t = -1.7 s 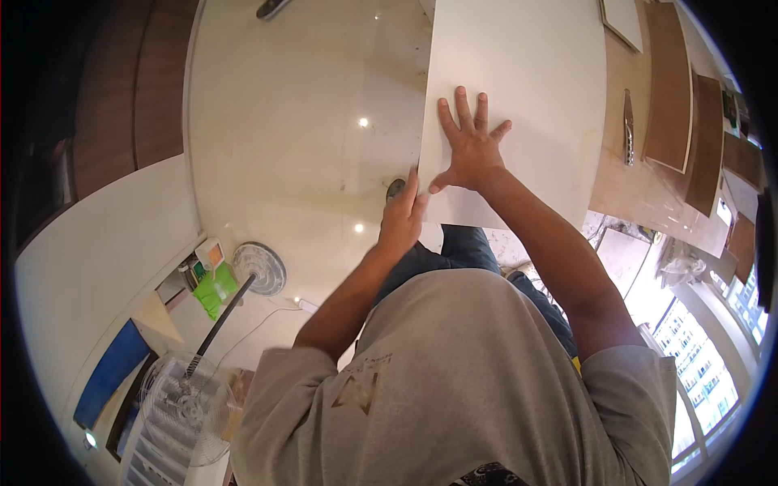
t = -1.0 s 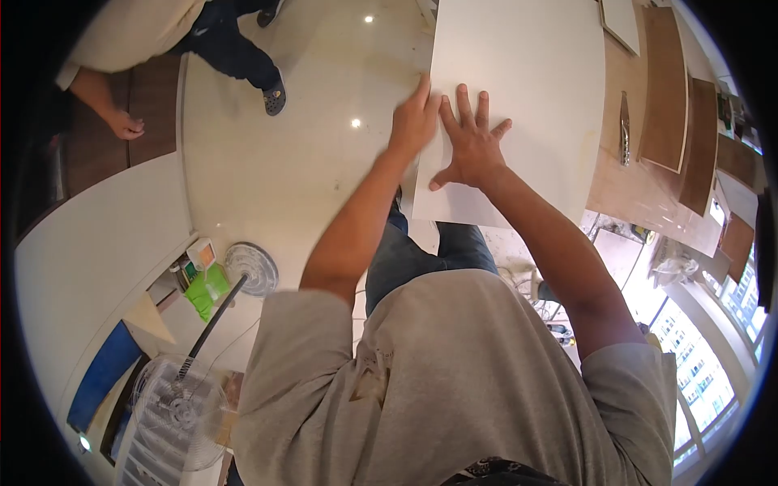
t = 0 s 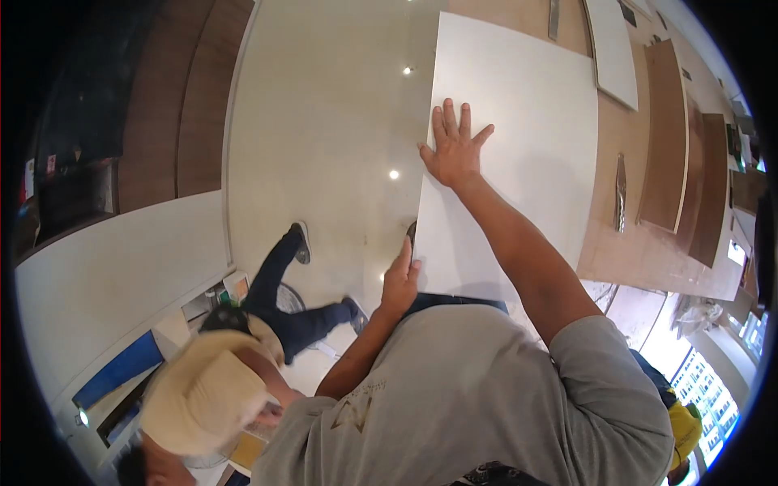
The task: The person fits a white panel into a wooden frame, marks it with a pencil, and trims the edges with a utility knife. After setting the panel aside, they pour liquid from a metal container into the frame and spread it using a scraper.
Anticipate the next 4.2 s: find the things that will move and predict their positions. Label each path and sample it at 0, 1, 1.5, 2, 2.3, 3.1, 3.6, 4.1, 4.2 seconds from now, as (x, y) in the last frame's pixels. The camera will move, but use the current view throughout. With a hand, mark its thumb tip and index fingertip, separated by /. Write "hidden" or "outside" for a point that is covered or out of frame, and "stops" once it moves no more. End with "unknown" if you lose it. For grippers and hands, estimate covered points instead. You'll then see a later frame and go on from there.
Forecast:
large white laminate panel: (511, 152) (506, 117) (508, 143) (543, 154) (537, 180) (495, 160) (600, 231) (713, 253) (709, 245)
dark sandpaper piece: hidden (450, 21) (474, 82) (499, 181) (555, 96) stops
left hand: (416, 261)/(403, 236) (442, 13)/(435, 6) (403, 293)/(402, 270) (507, 211)/(492, 183) (439, 231)/(421, 228) (371, 286)/(360, 306) (494, 374)/(477, 410) (670, 317)/(665, 327) (672, 297)/(666, 310)
right hand: (424, 145)/(441, 110) (447, 51)/(446, 32) (449, 54)/(451, 34) (556, 206)/(540, 192) (613, 208)/(618, 205) (535, 255)/(522, 256) (606, 252)/(585, 250) (692, 295)/(686, 286) (686, 292)/(680, 286)

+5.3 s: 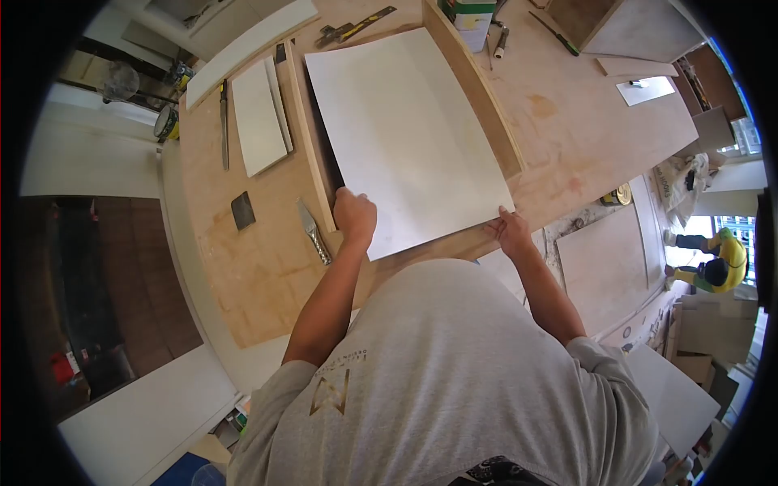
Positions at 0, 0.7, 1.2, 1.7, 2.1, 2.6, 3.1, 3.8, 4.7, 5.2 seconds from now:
large white laminate panel: (404, 136) (311, 46) (404, 2) (394, 55) (388, 86) (399, 133) (399, 133) (396, 131) (401, 127) (394, 129)
left hand: (360, 196)/(351, 198) (341, 173)/(352, 169) (241, 101)/(157, 105) unknown
right hand: (500, 207)/(495, 206) outside unknown

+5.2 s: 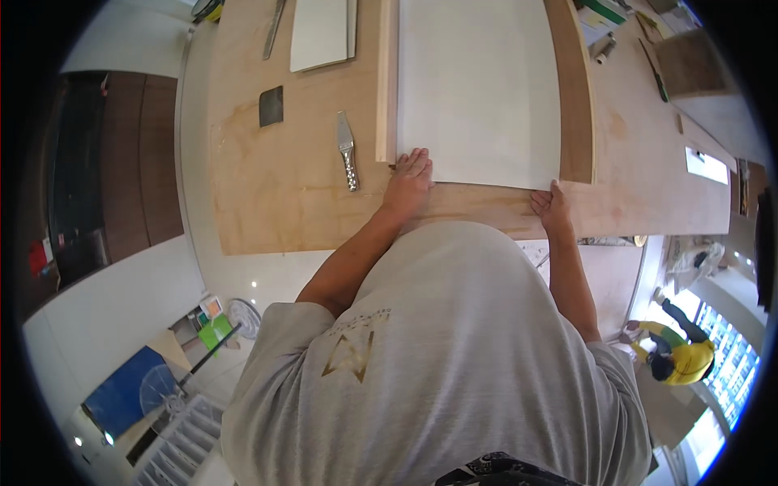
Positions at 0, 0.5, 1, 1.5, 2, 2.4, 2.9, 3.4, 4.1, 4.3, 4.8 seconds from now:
large white laminate panel: (478, 79) (477, 80) (479, 58) (477, 57) (479, 51) (480, 42) (485, 43) (495, 56) (487, 60) (492, 54) (492, 50)
left hand: (431, 184)/(429, 162) (430, 182)/(432, 164) (433, 174)/(434, 154) (439, 180)/(435, 162) (474, 62)/(443, 40) (456, 2)/outside (502, 0)/outside (543, 14)/outside (547, 140)/(553, 113) (551, 111)/(553, 86) (555, 57)/(554, 38)
right hand: (554, 180)/(544, 183) (553, 184)/(545, 191) (497, 186)/(509, 159) (498, 142)/(519, 116) (497, 144)/(520, 116) (497, 144)/(522, 117) (497, 145)/(523, 116) (499, 146)/(523, 119) (518, 175)/(553, 160) (520, 181)/(554, 164) (526, 189)/(552, 164)

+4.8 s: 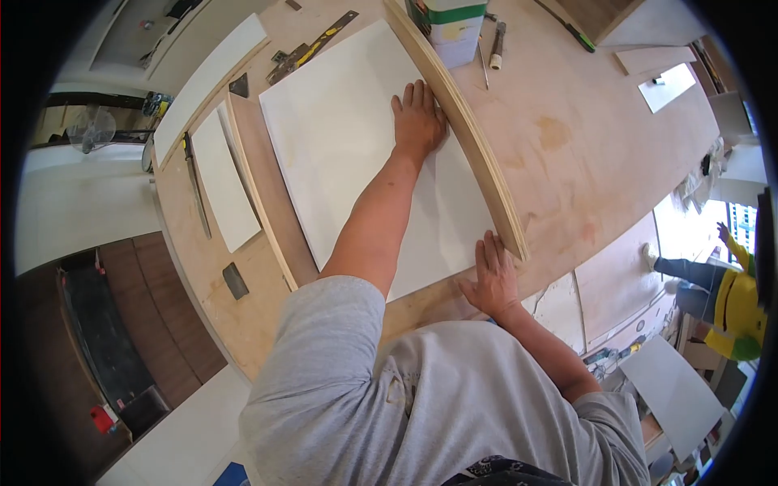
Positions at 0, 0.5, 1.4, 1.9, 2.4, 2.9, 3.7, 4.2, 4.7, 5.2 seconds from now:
large white laminate panel: (365, 158) (377, 153) (362, 154) (361, 166) (357, 160) (364, 167) (373, 193) (378, 194) (378, 200) (374, 171)
left hand: (438, 108)/(426, 84) (408, 63)/(400, 43) (439, 117)/(430, 92) (340, 190)/(308, 182) (313, 138)/(285, 133) (300, 95)/(277, 90) (366, 246)/(334, 229) (377, 266)/(348, 248) (385, 259)/(355, 240) (359, 142)/(331, 124)
right hand: (464, 282)/(481, 243) (467, 281)/(479, 242) (462, 278)/(477, 240) (463, 283)/(476, 245) (463, 282)/(471, 244) (465, 276)/(476, 241) (476, 267)/(479, 243) (473, 274)/(471, 255) (459, 266)/(471, 264) (478, 246)/(469, 271)

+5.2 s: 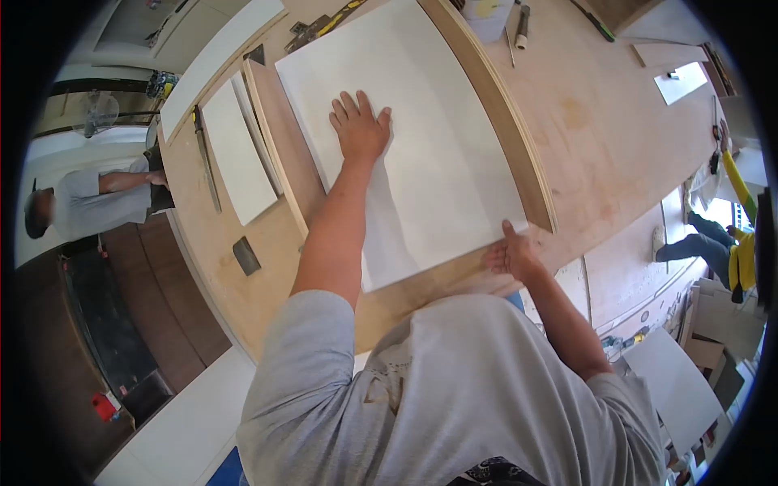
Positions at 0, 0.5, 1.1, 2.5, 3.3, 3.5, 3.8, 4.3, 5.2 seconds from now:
large white laminate panel: (401, 140) (399, 130) (399, 134) (402, 141) (392, 123) (399, 138) (412, 160) (413, 169) (393, 156)
left hand: (386, 111)/(357, 92) (369, 31)/(343, 25) (386, 43)/(362, 25) (426, 88)/(407, 64) (332, 67)/(304, 59) (339, 90)/(308, 80) (371, 142)/(335, 128) (442, 238)/(417, 205) (435, 273)/(423, 241)

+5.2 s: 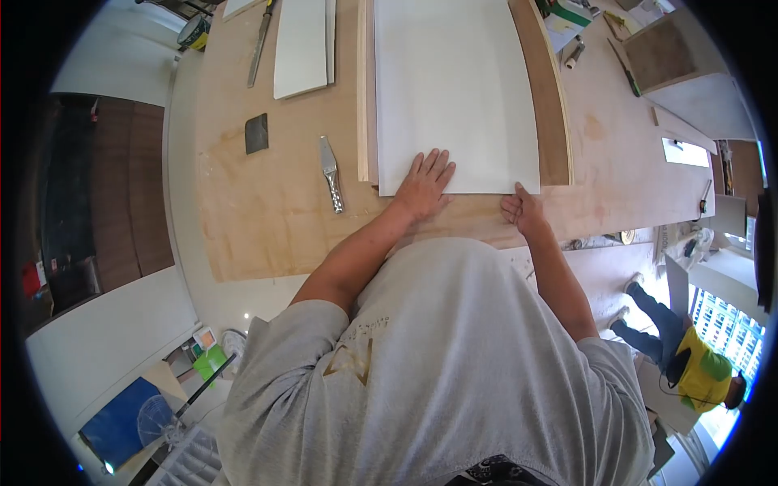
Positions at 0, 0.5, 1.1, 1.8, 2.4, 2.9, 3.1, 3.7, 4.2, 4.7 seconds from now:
yellow pencil: hidden hidden hidden hidden hidden (385, 191) (387, 209) hidden hidden hidden
right hand: (516, 182)/(511, 193) (525, 173)/(515, 171) (516, 180)/(507, 183) (516, 182)/(508, 189) (515, 177)/(509, 193) (515, 179)/(513, 193) (518, 181)/(515, 195) (517, 180)/(514, 190) (503, 195)/(515, 184) (479, 191)/(472, 171)

